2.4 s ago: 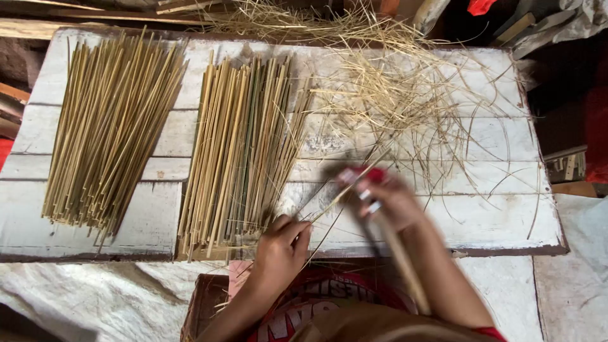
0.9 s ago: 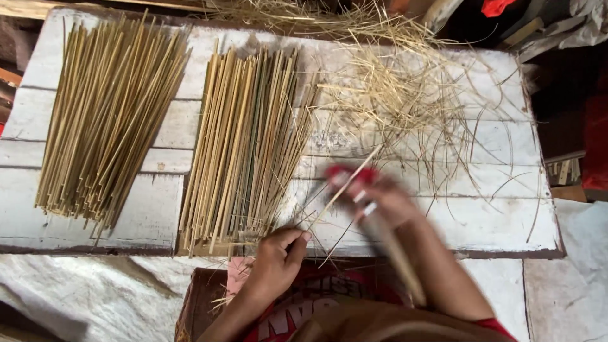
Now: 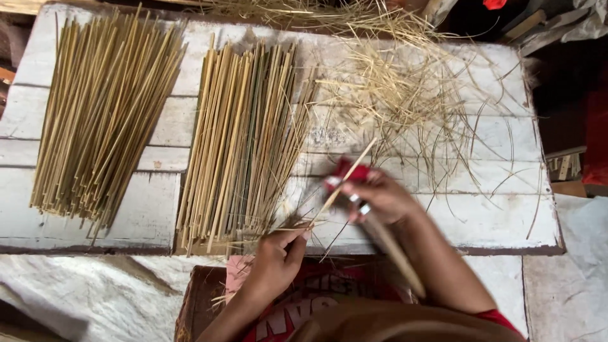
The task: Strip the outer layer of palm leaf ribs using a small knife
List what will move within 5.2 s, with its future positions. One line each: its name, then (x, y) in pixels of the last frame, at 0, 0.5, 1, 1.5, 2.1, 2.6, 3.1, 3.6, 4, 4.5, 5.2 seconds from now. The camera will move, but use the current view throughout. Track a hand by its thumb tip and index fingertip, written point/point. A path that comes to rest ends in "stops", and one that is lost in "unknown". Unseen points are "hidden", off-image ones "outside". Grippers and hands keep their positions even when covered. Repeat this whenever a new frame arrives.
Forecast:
small knife with long wooden handle: (379, 232) (347, 253) (365, 253) (369, 255) (368, 254) (371, 245) (359, 247) (405, 233) (389, 242) (350, 254) (379, 237)
thin palm leaf rib: (323, 209) (317, 214) (312, 220) (303, 240) (301, 237) (298, 238) (296, 235) (258, 153) (263, 183) (364, 171) (360, 170)
left hand: (303, 240)/(312, 227) (306, 236)/(315, 224) (302, 235)/(317, 228) (300, 245)/(314, 237) (303, 239)/(311, 232) (304, 236)/(310, 231) (295, 229)/(302, 224) (261, 151)/(271, 158) (286, 175)/(301, 176) (312, 226)/(320, 224) (301, 228)/(305, 232)
right hand: (344, 188)/(329, 177) (320, 225)/(311, 224) (332, 220)/(322, 187) (334, 225)/(320, 207) (336, 216)/(322, 193) (342, 207)/(326, 186) (331, 215)/(328, 217) (420, 161)/(376, 161) (381, 173)/(346, 175) (320, 223)/(315, 227) (348, 193)/(332, 165)

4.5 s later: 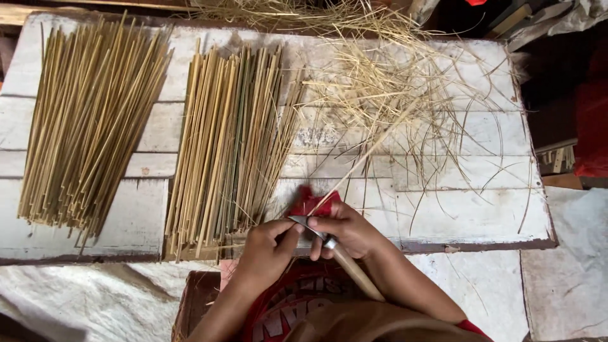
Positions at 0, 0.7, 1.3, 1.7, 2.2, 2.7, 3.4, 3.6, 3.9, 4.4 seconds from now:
small knife with long wooden handle: (340, 255) (368, 237) (347, 241) (420, 217) (366, 231) (407, 218) (276, 183) (278, 190) (352, 204) (383, 235)
thin palm leaf rib: (351, 171) (347, 170) (344, 163) (332, 180) (330, 178) (217, 241) hidden hidden hidden hidden
left hand: (300, 228)/(309, 225) (290, 230)/(295, 233) (286, 219)/(290, 216) (269, 241)/(274, 237) (263, 236)/(268, 233) (227, 264)/(230, 253) (101, 187)/(57, 174) (106, 181)/(70, 172) (141, 181)/(111, 167) (207, 183)/(204, 179)
right hand: (308, 224)/(304, 229) (335, 193)/(320, 166) (313, 206)/(310, 212) (405, 136)/(385, 124) (333, 187)/(322, 178) (387, 149)/(376, 135) (199, 128)/(192, 120) (209, 142)/(199, 135) (314, 148)/(303, 141) (363, 181)/(355, 174)

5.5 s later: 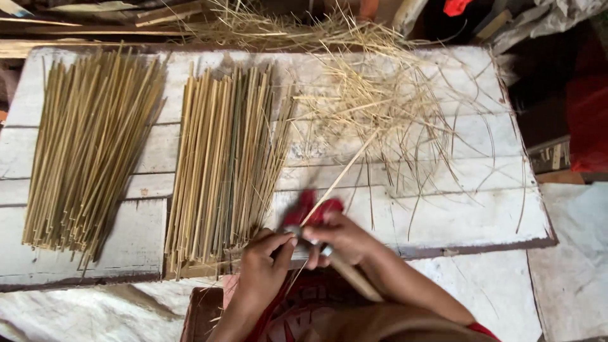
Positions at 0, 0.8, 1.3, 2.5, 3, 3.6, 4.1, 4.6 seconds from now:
small knife with long wooden handle: (339, 265) (415, 227) (413, 222) (440, 220) (418, 206) (409, 186) (385, 191) (386, 204)
thin palm leaf rib: (333, 186) (329, 205) (331, 209) (326, 201) (328, 194) (304, 183) (299, 183) (302, 195)
left hand: (290, 242)/(295, 236) (283, 262)/(289, 261) (286, 264)/(296, 260) (280, 261)/(282, 259) (278, 254)/(281, 252) (264, 254)/(267, 248) (262, 253)/(264, 249) (261, 258)/(261, 252)
right hand: (305, 234)/(298, 239) (374, 157)/(366, 156) (381, 161)/(365, 148) (414, 144)/(411, 133) (389, 137)/(374, 126) (374, 113)/(353, 100) (348, 127)/(336, 120) (339, 152)/(329, 138)

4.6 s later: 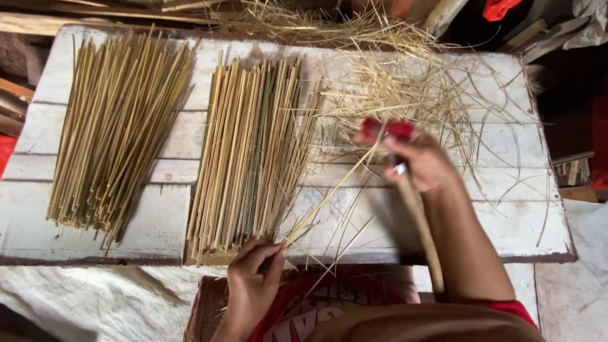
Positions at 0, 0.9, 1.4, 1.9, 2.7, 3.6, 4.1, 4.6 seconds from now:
small knife with long wooden handle: (417, 209) (410, 211) (391, 211) (372, 238) (363, 250) (391, 250) (411, 244) (468, 240)
thin palm leaf rib: (330, 194) (325, 190) (318, 176) (313, 189) (291, 243) (303, 246) (254, 141) (366, 129)
left hand: (285, 253)/(285, 247) (279, 249)/(278, 241) (276, 231)/(274, 230) (272, 233)/(268, 232) (300, 232)/(306, 227) (316, 239)/(319, 243) (272, 160)/(287, 153) (378, 157)/(376, 156)
right hand: (373, 153)/(361, 139) (368, 143)/(357, 137) (348, 147)/(327, 132) (321, 186)/(310, 174) (327, 214)/(313, 196) (364, 193)/(347, 180) (394, 188)/(394, 182) (475, 177)/(472, 159)

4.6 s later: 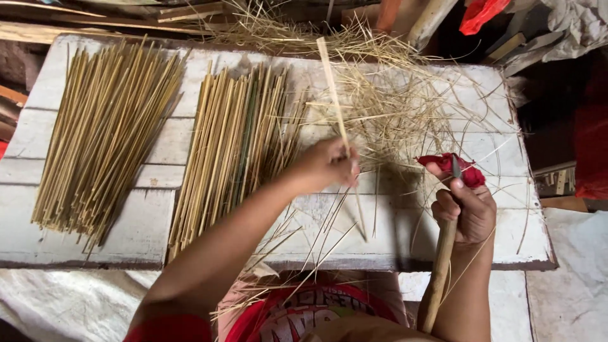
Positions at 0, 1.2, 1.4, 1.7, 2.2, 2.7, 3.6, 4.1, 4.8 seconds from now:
small knife with long wooden handle: (445, 245) (403, 244) (418, 245) (360, 266) (359, 265) (330, 257) (327, 258) (325, 256) (373, 239)
thin palm leaf rib: (343, 136) (309, 198) (336, 194) (310, 222) (291, 227) (290, 217) (284, 222) (283, 220) (289, 223)
left hand: (355, 163)/(353, 162) (269, 213)/(285, 207) (279, 233)/(270, 194) (300, 231)/(305, 223) (282, 242)/(290, 235) (281, 237)/(288, 223) (275, 244)/(281, 229) (272, 240)/(277, 229) (274, 250)/(277, 246)
right hand: (451, 184)/(448, 166) (391, 183)/(382, 177) (404, 181)/(390, 173) (341, 213)/(334, 215) (336, 207)/(326, 190) (296, 216)/(283, 200) (301, 218)/(291, 196) (289, 219)/(276, 199) (327, 184)/(320, 173)

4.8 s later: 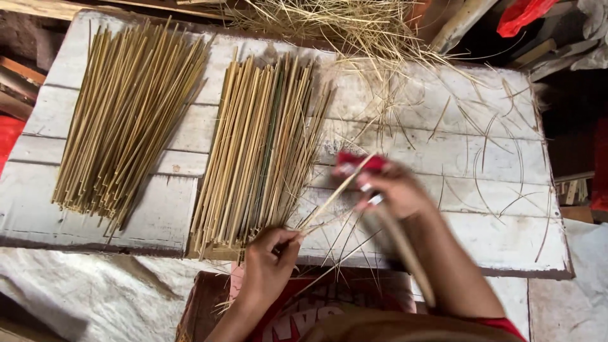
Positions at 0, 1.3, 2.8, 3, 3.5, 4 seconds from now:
small knife with long wooden handle: (399, 237) (359, 261) (366, 262) (393, 252) (400, 238) (398, 249)
thin palm leaf rib: (312, 217) (312, 224) (302, 231) (295, 239) (281, 243) (296, 232)
left hand: (296, 243)/(299, 239) (299, 235)/(302, 239) (293, 235)/(292, 238) (291, 245)/(287, 239) (291, 238)/(294, 235) (301, 232)/(303, 228)
right hand: (354, 180)/(345, 168) (327, 225)/(317, 213) (335, 223)/(323, 201) (361, 200)/(353, 189) (373, 182)/(360, 163) (371, 183)/(360, 163)

